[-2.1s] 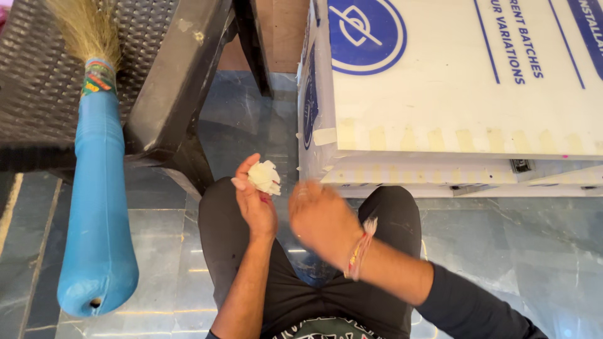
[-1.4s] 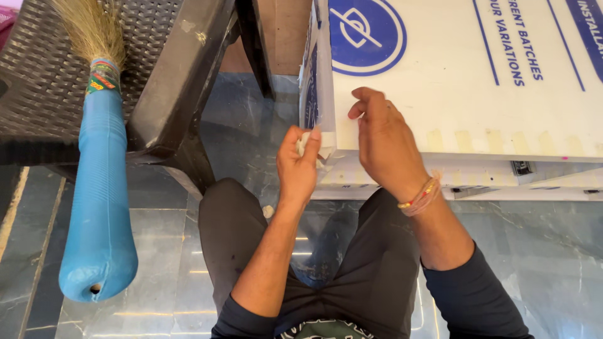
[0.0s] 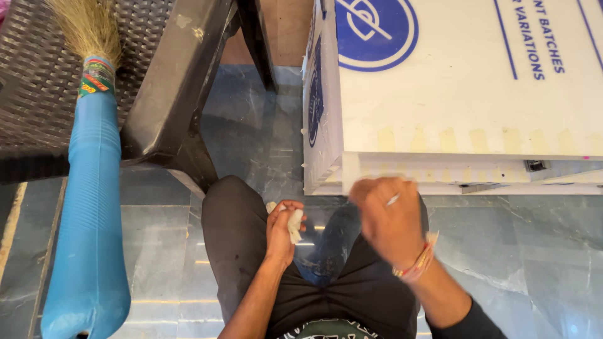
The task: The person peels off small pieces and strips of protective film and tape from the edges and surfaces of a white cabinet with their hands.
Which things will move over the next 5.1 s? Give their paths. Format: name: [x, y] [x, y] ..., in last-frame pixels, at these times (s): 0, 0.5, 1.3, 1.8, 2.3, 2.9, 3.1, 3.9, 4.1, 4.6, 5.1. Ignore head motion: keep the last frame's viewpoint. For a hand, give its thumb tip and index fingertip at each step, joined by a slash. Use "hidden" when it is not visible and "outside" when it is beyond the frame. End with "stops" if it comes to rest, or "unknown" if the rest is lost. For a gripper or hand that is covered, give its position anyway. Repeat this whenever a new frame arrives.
crumpled wad of masking tape: [295, 225] [322, 225] [324, 239] [322, 237] [322, 241] [311, 230] [304, 222] [335, 232] [336, 229] [314, 244] [318, 239]
strip of masking tape: [351, 171] [331, 246] [329, 255] [327, 249] hidden hidden hidden hidden hidden hidden hidden
strip of masking tape: [384, 137] [384, 137] [384, 137] hidden hidden [392, 166] [386, 175] hidden hidden hidden hidden
left hand: [292, 208]/[300, 207] [333, 211]/[340, 203] [322, 224]/[329, 233] [323, 225]/[331, 222] [320, 226]/[330, 221] [304, 216]/[309, 214] [297, 211]/[303, 209] [330, 223]/[343, 206] [343, 222]/[351, 207] [318, 227]/[323, 234] [319, 223]/[323, 228]
right hand: [362, 205]/[358, 201] [411, 183]/[407, 160] [393, 126]/[391, 104] [378, 125]/[382, 121] [381, 127]/[384, 122] [388, 200]/[388, 190] [376, 212]/[378, 202] [363, 237]/[351, 231] [383, 219]/[376, 199] [419, 126]/[410, 102] [403, 129]/[407, 126]

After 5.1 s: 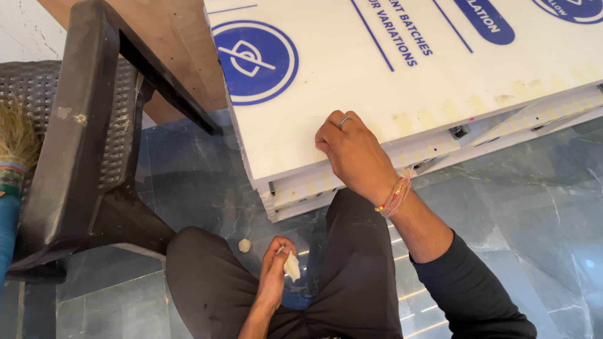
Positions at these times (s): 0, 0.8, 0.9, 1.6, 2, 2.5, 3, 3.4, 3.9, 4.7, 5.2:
crumpled wad of masking tape: [290, 264] [300, 252] [296, 245] [293, 255] [285, 255] [301, 248] [300, 247] [297, 247] [296, 240] [315, 209] [313, 243]
left hand: [288, 248]/[293, 251] [304, 240]/[305, 227] [297, 237]/[303, 229] [291, 241]/[300, 245] [278, 238]/[291, 237] [312, 247]/[307, 228] [301, 235]/[308, 234] [297, 235]/[305, 236] [294, 233]/[300, 221] [323, 226]/[308, 193] [304, 215]/[319, 228]
right hand: [323, 144]/[324, 141] [323, 236]/[312, 227] [352, 188]/[340, 178] [350, 145]/[353, 126] [369, 168]/[364, 165] [316, 247]/[309, 250] [390, 120]/[384, 102] [385, 127]/[382, 111] [397, 159]/[396, 157] [336, 167]/[340, 178] [409, 138]/[407, 129]

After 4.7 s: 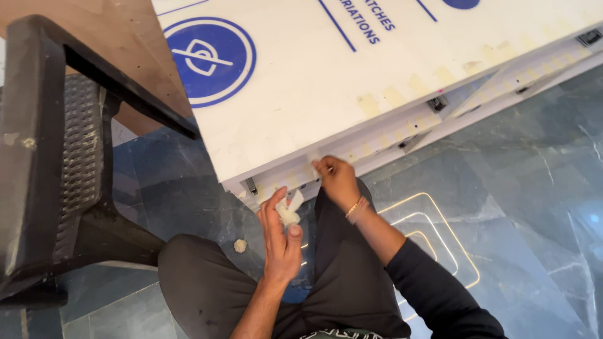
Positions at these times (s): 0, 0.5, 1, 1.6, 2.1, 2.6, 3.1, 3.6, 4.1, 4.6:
crumpled wad of masking tape: [288, 209] [296, 241] [294, 257] [296, 253] [297, 249] [288, 231] [315, 229] [310, 238] [308, 234] [310, 219]
left hand: [297, 226]/[281, 192] [283, 214]/[301, 225] [279, 227]/[301, 246] [278, 226]/[300, 242] [279, 219]/[302, 235] [272, 220]/[289, 204] [316, 222]/[322, 213] [309, 227]/[316, 219] [305, 223]/[314, 220] [324, 233]/[306, 198]
right hand: [313, 161]/[318, 172] [374, 125]/[370, 115] [380, 95]/[379, 83] [377, 113]/[381, 104] [362, 108]/[369, 91] [366, 177]/[363, 175] [363, 181]/[356, 191] [401, 88]/[398, 74] [406, 107]/[411, 104] [335, 218]/[327, 220]

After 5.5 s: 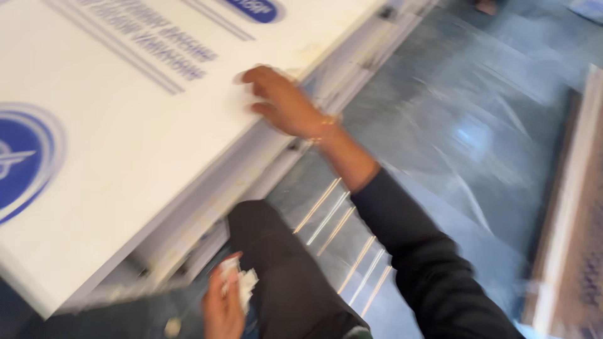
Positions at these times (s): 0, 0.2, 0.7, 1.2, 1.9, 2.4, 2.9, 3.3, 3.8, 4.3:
crumpled wad of masking tape: [238, 281] [245, 284] [229, 267] [239, 232] [291, 201] [273, 184] [300, 192] [297, 195] [284, 188] [259, 178]
left hand: [234, 270]/[233, 253] [233, 241]/[231, 226] [237, 245]/[235, 231] [237, 247]/[231, 216] [286, 191]/[293, 177] [273, 183]/[267, 167] [297, 187]/[297, 176] [294, 185]/[299, 173] [285, 179]/[289, 174] [270, 185]/[250, 159]
right hand: [252, 110]/[244, 86] [248, 115]/[244, 110] [256, 119]/[263, 117] [286, 197]/[286, 186] [299, 75]/[294, 69] [307, 175]/[308, 175] [293, 73]/[281, 58] [273, 71]/[263, 56] [296, 95]/[291, 91] [286, 177]/[294, 181]

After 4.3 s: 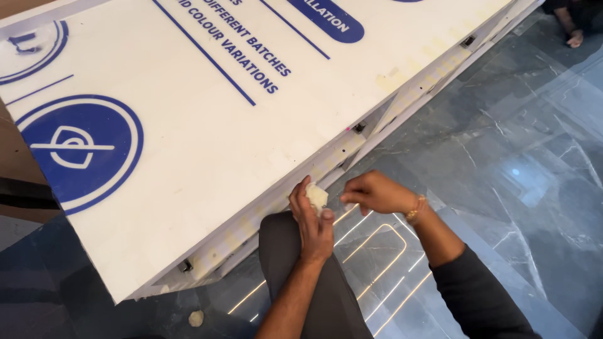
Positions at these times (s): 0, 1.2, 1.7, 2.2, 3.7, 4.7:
crumpled wad of masking tape: [317, 196] [323, 197] [345, 211] [350, 211] [340, 192] [346, 202]
left hand: [329, 205]/[309, 175] [318, 191]/[321, 182] [349, 203]/[347, 201] [355, 202]/[352, 194] [352, 203]/[336, 176] [350, 200]/[346, 185]
right hand: [341, 197]/[347, 202] [381, 158]/[374, 155] [362, 190]/[358, 188] [407, 74]/[397, 56] [361, 201]/[355, 202] [432, 63]/[426, 51]

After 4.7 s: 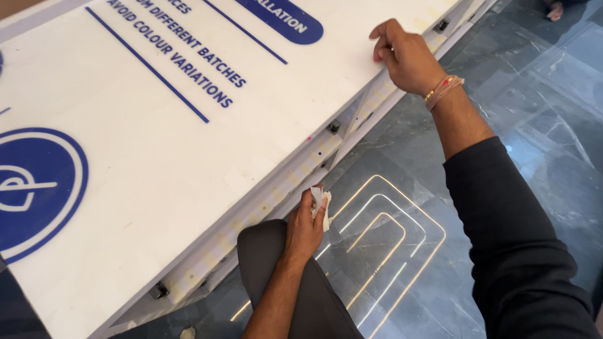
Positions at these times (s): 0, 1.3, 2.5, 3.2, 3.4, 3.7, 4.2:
crumpled wad of masking tape: [320, 204] [303, 203] [390, 194] [413, 248] [412, 225] [371, 282] outside
left hand: [323, 202]/[318, 187] [305, 211]/[290, 185] [378, 195]/[393, 173] [409, 242]/[408, 235] [435, 215]/[409, 212] [394, 234]/[389, 221] outside
right hand: [381, 51]/[374, 39] [349, 175]/[347, 182] [433, 194]/[450, 187] unknown

